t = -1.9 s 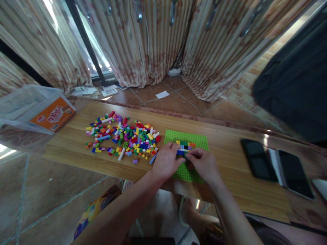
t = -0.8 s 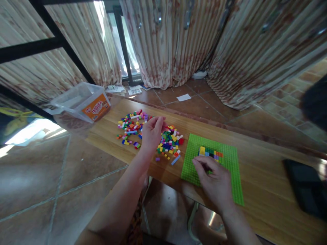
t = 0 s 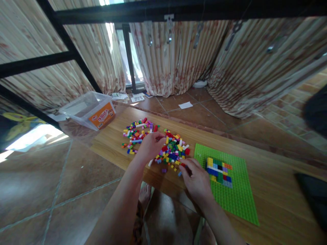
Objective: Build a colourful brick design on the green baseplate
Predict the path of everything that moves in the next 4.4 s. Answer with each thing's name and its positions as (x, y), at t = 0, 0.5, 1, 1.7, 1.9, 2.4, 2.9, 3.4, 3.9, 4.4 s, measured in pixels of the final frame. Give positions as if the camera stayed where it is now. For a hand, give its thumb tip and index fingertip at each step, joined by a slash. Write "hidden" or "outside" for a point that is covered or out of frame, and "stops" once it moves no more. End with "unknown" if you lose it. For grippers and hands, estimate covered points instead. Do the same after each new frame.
red square brick: hidden hidden hidden (224, 169) (236, 176) (225, 176) (225, 177) (224, 178) (222, 178) (226, 177)
left hand: (165, 139)/(167, 141) (164, 152)/(165, 150) (174, 148)/(172, 156) (208, 170)/(206, 174) (211, 173)/(210, 175) (211, 172)/(210, 175) (211, 171)/(210, 174) (209, 170)/(210, 173) (202, 163)/(203, 163) (179, 140)/(180, 141)
right hand: (182, 165)/(178, 162) (186, 163)/(183, 160) (188, 165)/(184, 159) (223, 174)/(221, 166) (236, 180)/(233, 174) (227, 181)/(223, 172) (235, 172)/(234, 171) (224, 172)/(232, 167) (225, 170)/(231, 166) (240, 166)/(237, 163)

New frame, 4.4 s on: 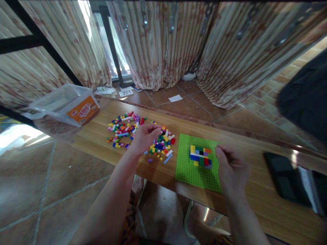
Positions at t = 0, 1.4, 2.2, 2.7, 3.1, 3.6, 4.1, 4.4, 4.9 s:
blue square brick: hidden hidden hidden (159, 146) (168, 143) (200, 151) (210, 163) stops
left hand: (162, 130)/(164, 131) (154, 146)/(159, 146) (154, 146)/(161, 147) (157, 147)/(160, 146) (166, 145)/(170, 146) (183, 148)/(183, 149) (197, 163)/(203, 157) (205, 175)/(212, 164) (204, 171)/(210, 163)
right hand: (216, 150)/(214, 148) (172, 147)/(168, 140) (172, 148)/(167, 145) (171, 149)/(167, 144) (169, 149)/(168, 139) (199, 156)/(198, 147) (211, 168)/(207, 159) (211, 168)/(207, 157) (214, 158)/(210, 156)

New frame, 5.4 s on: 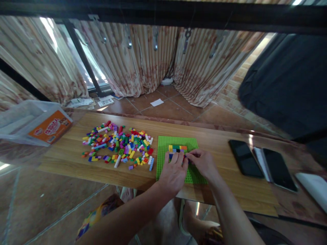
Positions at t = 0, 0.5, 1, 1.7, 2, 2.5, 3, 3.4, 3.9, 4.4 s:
left hand: (185, 166)/(187, 159) (157, 144)/(160, 135) (143, 137)/(145, 132) (136, 136)/(138, 132) (137, 137)/(139, 133) (138, 138)/(141, 135) (136, 143)/(141, 140) (138, 153)/(145, 154) (136, 153)/(143, 155) (134, 151)/(140, 152)
right hand: (185, 153)/(187, 156) (186, 157)/(188, 143) (179, 162)/(180, 144) (145, 164)/(143, 159) (144, 160)/(140, 157) (150, 158)/(146, 156) (155, 156)/(151, 154) (148, 157)/(144, 155) (147, 156)/(145, 155) (140, 156)/(141, 155)

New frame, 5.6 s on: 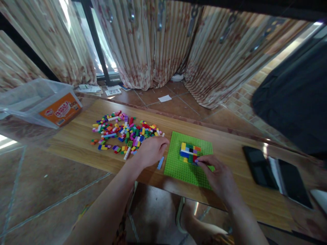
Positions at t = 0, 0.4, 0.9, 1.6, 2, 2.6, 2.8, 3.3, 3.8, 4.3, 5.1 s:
left hand: (165, 145)/(168, 148) (173, 149)/(176, 152) (173, 151)/(175, 154) (156, 137)/(160, 138) (142, 131)/(147, 133) (140, 132)/(145, 133) (140, 132)/(144, 133) (130, 134)/(134, 136) (96, 122)/(101, 119) (109, 130)/(112, 126) (145, 133)/(146, 133)
right hand: (199, 162)/(197, 162) (196, 162)/(194, 164) (195, 160)/(193, 164) (211, 149)/(210, 148) (160, 166)/(159, 160) (154, 170)/(154, 156) (154, 170)/(156, 155) (154, 164)/(155, 154) (153, 163)/(155, 154) (155, 161)/(155, 156) (156, 150)/(156, 145)

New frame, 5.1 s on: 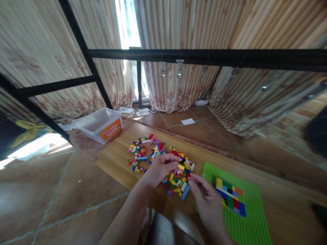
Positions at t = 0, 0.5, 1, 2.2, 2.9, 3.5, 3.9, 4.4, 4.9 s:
small yellow brick: (181, 167) (195, 173) (194, 172) (188, 172) (186, 171) (178, 165) (178, 164) (189, 169) (184, 171)
small orange brick: hidden (196, 179) (196, 176) hidden hidden hidden hidden hidden (188, 207)
left hand: (181, 164)/(181, 162) (200, 177)/(201, 176) (201, 177)/(196, 178) (197, 180)/(190, 178) (198, 179)/(190, 177) (183, 171)/(180, 172) (183, 168)/(182, 168) (194, 173)/(191, 171) (191, 174)/(188, 178)
right hand: (190, 183)/(188, 176) (195, 181)/(194, 174) (198, 179)/(195, 176) (189, 183)/(187, 178) (192, 180)/(191, 177) (188, 177)/(184, 173) stops

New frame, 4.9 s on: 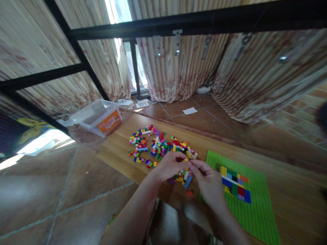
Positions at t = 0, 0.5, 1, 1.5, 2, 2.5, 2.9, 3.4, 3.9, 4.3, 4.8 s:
green baseplate: (238, 193) (238, 193) (235, 186) (232, 188) (238, 195) stops
small yellow brick: (185, 161) (178, 157) (179, 160) (181, 164) (183, 168) (189, 166) (190, 167) hidden hidden hidden hidden
small orange brick: (190, 194) (190, 194) (190, 194) (181, 180) (182, 179) (182, 179) (182, 179) (182, 179) (182, 179) (182, 179) hidden
left hand: (193, 163)/(189, 167) (182, 161)/(182, 164) (155, 158)/(157, 156) (139, 162)/(139, 159) (188, 172)/(185, 174) (194, 166)/(187, 172) (194, 165)/(188, 171) (193, 164)/(188, 171) (183, 160)/(181, 166) (176, 159)/(179, 157) (165, 153)/(173, 151)
right hand: (190, 164)/(188, 163) (190, 169)/(189, 166) (191, 194)/(192, 200) (182, 187)/(179, 187) (188, 171)/(186, 166) (197, 166)/(193, 167) (192, 166)/(190, 171) (190, 164)/(190, 172) (193, 162)/(193, 168) (183, 161)/(181, 159) (179, 163)/(178, 151)

